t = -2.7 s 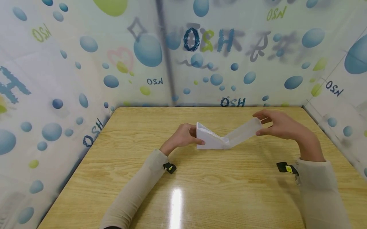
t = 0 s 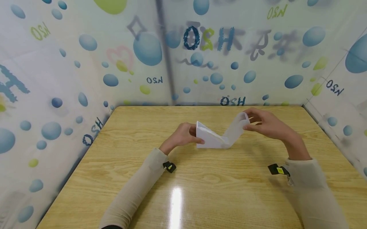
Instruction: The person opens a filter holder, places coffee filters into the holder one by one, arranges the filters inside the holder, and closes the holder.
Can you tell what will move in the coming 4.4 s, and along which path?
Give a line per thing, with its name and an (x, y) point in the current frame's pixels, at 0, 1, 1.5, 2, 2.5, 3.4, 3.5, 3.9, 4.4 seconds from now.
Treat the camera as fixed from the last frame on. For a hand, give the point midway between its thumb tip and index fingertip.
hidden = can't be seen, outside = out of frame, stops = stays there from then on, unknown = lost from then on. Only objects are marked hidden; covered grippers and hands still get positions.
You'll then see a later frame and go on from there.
white filter holder with translucent hinged lid: (220, 138) (217, 137) (216, 136) (215, 136) stops
right hand: (239, 121) (227, 122) (224, 123) (221, 124) (220, 125) (217, 129) (217, 130) (216, 131) (214, 132)

